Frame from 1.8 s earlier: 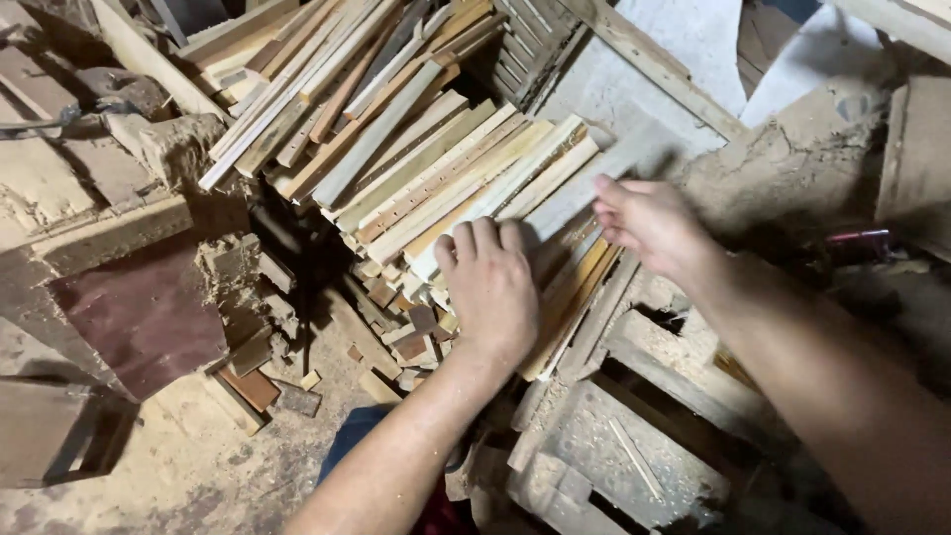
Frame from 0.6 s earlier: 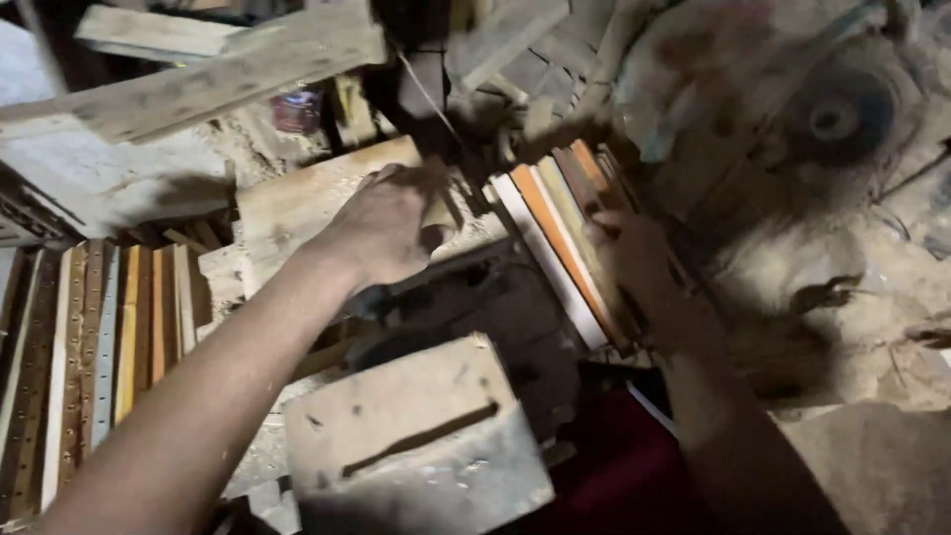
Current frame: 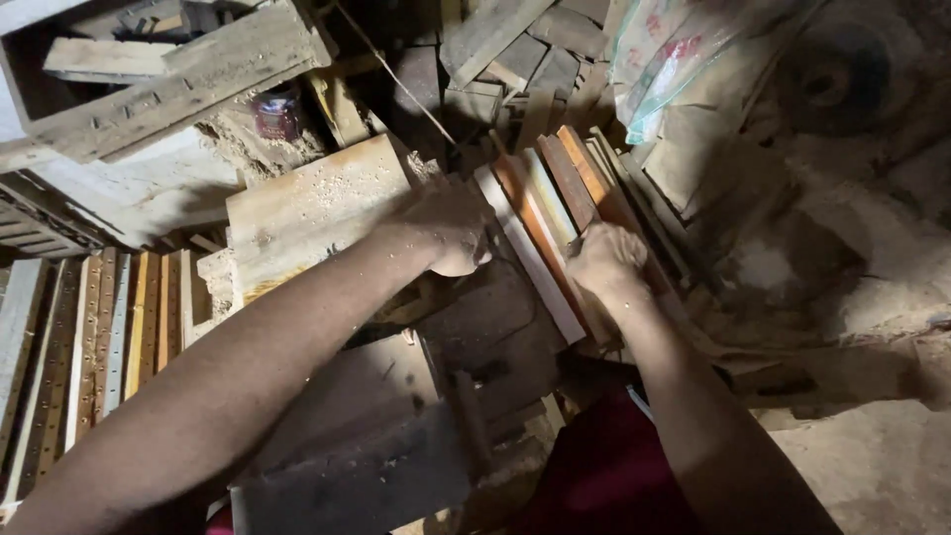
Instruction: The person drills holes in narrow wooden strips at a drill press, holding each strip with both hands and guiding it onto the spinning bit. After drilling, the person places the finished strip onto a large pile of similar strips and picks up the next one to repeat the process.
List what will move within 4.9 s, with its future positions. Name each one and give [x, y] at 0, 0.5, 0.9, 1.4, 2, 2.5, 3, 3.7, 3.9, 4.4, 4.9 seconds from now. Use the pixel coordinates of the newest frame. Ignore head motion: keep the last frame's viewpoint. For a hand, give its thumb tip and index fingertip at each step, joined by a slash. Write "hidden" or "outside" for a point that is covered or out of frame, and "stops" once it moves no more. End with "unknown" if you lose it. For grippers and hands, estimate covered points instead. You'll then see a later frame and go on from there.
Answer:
yellowish-olive wooden strip: [569, 238] [507, 191] [403, 224] [396, 215] [394, 209] [400, 213] [391, 215] [392, 217] [391, 218] [383, 219] [381, 224]
left hand: [490, 256]/[468, 232] [373, 240]/[364, 225] [272, 280]/[240, 243] [318, 270]/[310, 257] [314, 264]/[306, 252] [318, 271]/[308, 255] [314, 262]/[306, 248] [314, 284]/[303, 260] [316, 281]/[306, 262] [302, 279]/[288, 261] [302, 285]/[290, 270]
right hand: [571, 252]/[584, 247] [512, 216]/[519, 195] [403, 236]/[393, 218] [354, 251]/[349, 213] [354, 240]/[360, 214] [361, 242]/[365, 218] [342, 248]/[347, 224] [342, 253]/[347, 229] [343, 254]/[345, 229] [375, 238]/[380, 211] [373, 243]/[376, 216]

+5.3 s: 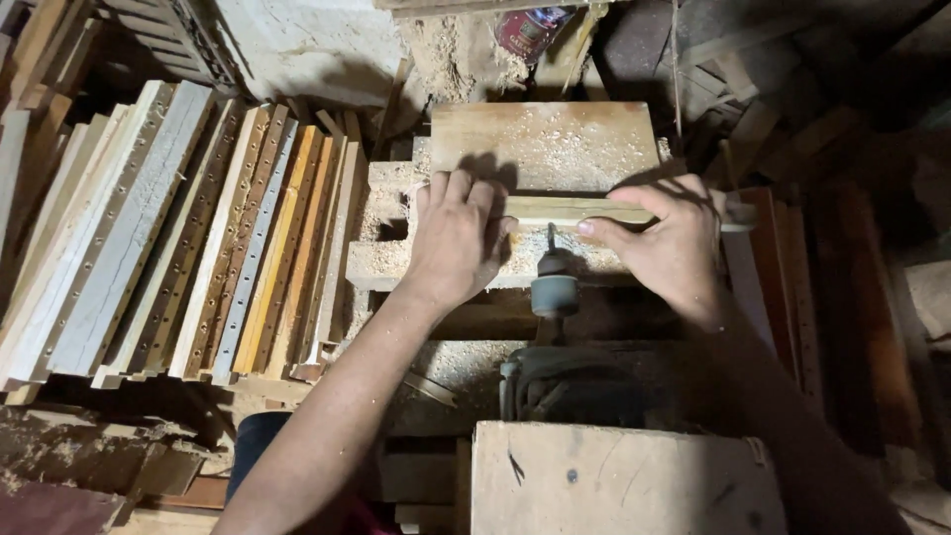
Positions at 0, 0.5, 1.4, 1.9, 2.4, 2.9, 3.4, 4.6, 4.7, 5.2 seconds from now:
yellowish-olive wooden strip: [606, 213] [603, 218] [576, 211] [557, 204] [550, 213] [534, 205] [524, 210] [499, 216] [499, 217] [474, 208]
right hand: [583, 227]/[608, 203] [578, 232]/[604, 206] [596, 232]/[619, 203] [600, 218]/[620, 193] [590, 232]/[613, 199] [595, 221]/[613, 193] [588, 228]/[606, 199] [581, 233]/[599, 205] [583, 233]/[599, 205] [577, 226]/[588, 194]

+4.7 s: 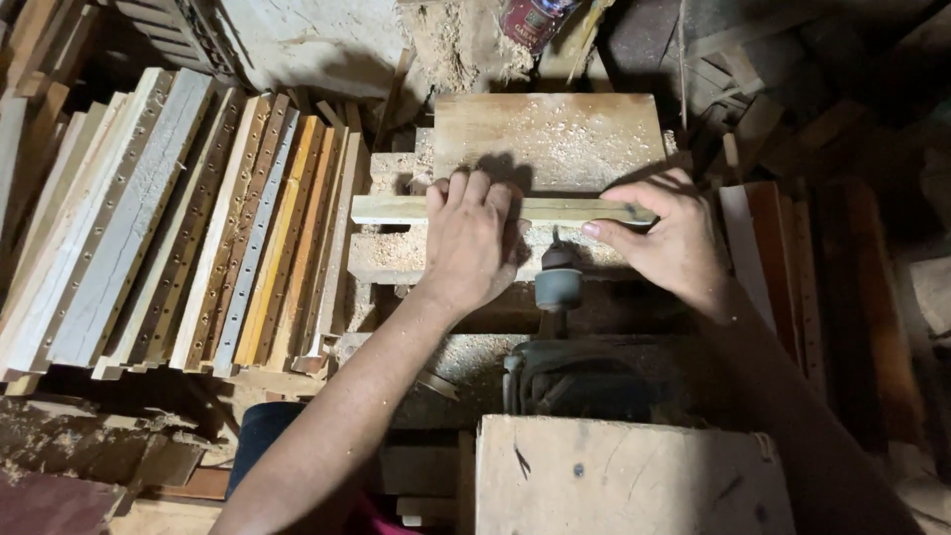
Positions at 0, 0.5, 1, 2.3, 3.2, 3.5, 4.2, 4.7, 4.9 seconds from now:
yellowish-olive wooden strip: [504, 211] [479, 202] [480, 209] [431, 201] [425, 163] [443, 124] [665, 203] [682, 206] [682, 210]
left hand: [521, 238]/[505, 210] [524, 223]/[511, 199] [524, 237]/[511, 209] [519, 231]/[514, 199] [514, 169]/[515, 145] [400, 108]/[344, 57] [530, 224]/[533, 201] [535, 232]/[534, 209] [537, 231]/[533, 210]
right hand: [589, 227]/[605, 199] [583, 221]/[595, 188] [586, 227]/[596, 195] [577, 218]/[577, 190] [582, 210]/[588, 174] [591, 195]/[628, 129] [592, 219]/[614, 184] [606, 223]/[630, 194] [608, 226]/[631, 199]

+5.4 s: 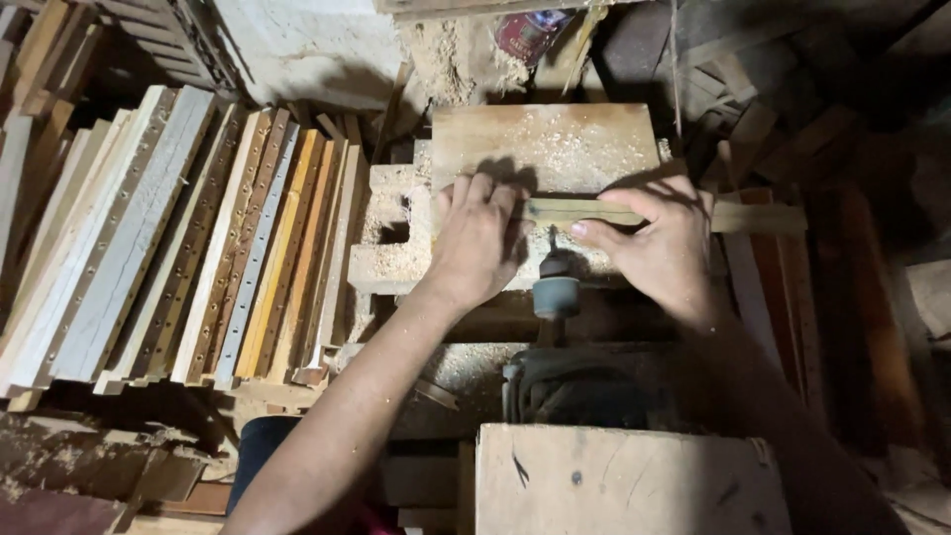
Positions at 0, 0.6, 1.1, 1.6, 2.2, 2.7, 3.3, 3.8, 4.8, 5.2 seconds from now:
yellowish-olive wooden strip: [657, 215] [654, 220] [637, 212] [634, 217] [605, 215] [591, 211] [586, 215] [555, 212] [529, 210] [525, 218]
left hand: [528, 237]/[514, 211] [524, 248]/[513, 225] [500, 248]/[488, 214] [500, 251]/[492, 217] [518, 240]/[502, 212] [508, 237]/[490, 208] [490, 251]/[477, 218] [519, 234]/[501, 210] [511, 237]/[498, 208] [516, 241]/[500, 215]
right hand: [572, 230]/[599, 203] [575, 238]/[599, 210] [600, 230]/[628, 200] [607, 231]/[628, 206] [575, 235]/[601, 205] [589, 231]/[617, 192] [606, 238]/[627, 206] [580, 234]/[608, 202] [582, 234]/[604, 200] [583, 241]/[603, 210]

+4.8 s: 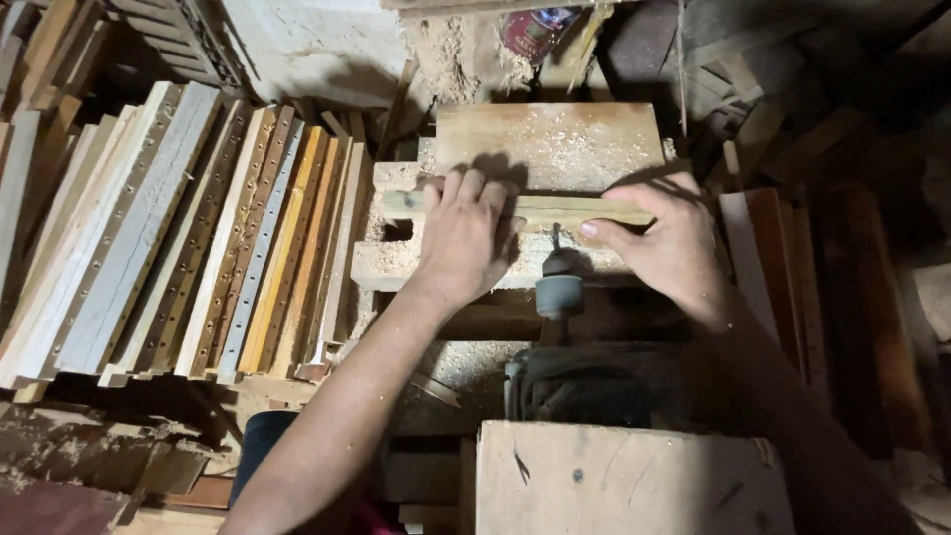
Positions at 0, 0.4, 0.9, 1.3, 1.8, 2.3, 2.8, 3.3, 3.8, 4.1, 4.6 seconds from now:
yellowish-olive wooden strip: [532, 208] [529, 216] [505, 209] [501, 213] [485, 207] [478, 214] [455, 207] [453, 215] [433, 208] [429, 210] [428, 214]
right hand: [586, 232]/[608, 199] [586, 239]/[607, 208] [581, 230]/[599, 197] [582, 232]/[599, 203] [581, 227]/[598, 194] [581, 229]/[592, 205] [580, 227]/[589, 197] [583, 231]/[589, 203] [578, 225]/[582, 197] stops

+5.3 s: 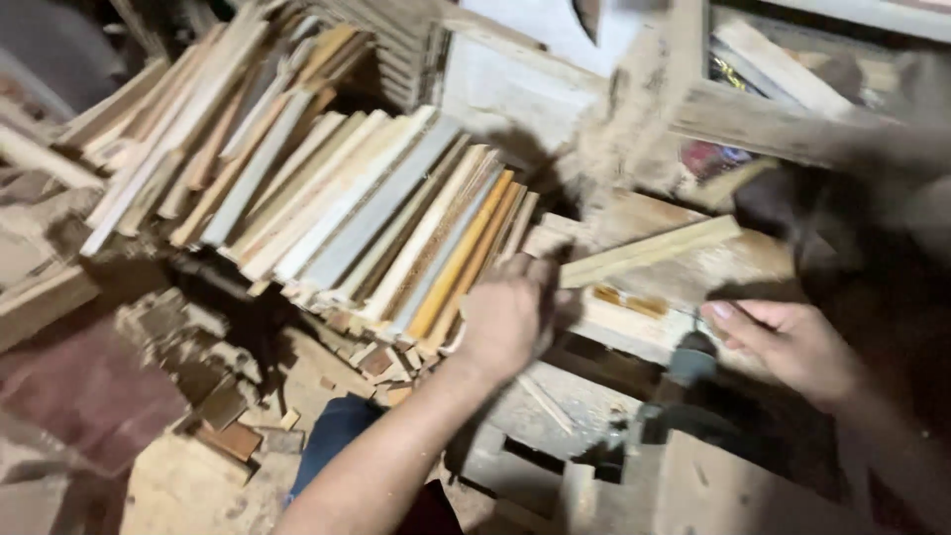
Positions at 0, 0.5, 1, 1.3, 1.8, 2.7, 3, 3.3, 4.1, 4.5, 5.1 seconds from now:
yellowish-olive wooden strip: [606, 263] [416, 166] [312, 182] [304, 185] [328, 183] stops
pale pinkish-white wooden strip: hidden hidden hidden hidden hidden [857, 469] [925, 441] [822, 359] [813, 342] [819, 346] [819, 349]
left hand: [585, 284]/[570, 242] [387, 266]/[354, 224] [299, 221]/[290, 216] [317, 227]/[284, 194] [608, 262]/[604, 243] [896, 440]/[867, 397] [812, 343]/[777, 320] [662, 298]/[658, 262] [671, 314]/[669, 291] [688, 319]/[678, 298] [689, 321]/[680, 302]
right hand: [721, 311]/[704, 311] [448, 128]/[464, 144] [317, 175]/[325, 173] [328, 177]/[340, 167] [689, 268]/[689, 229] [847, 473]/[851, 465] [906, 452]/[915, 439] [822, 373]/[825, 345] [747, 335]/[772, 318] stops

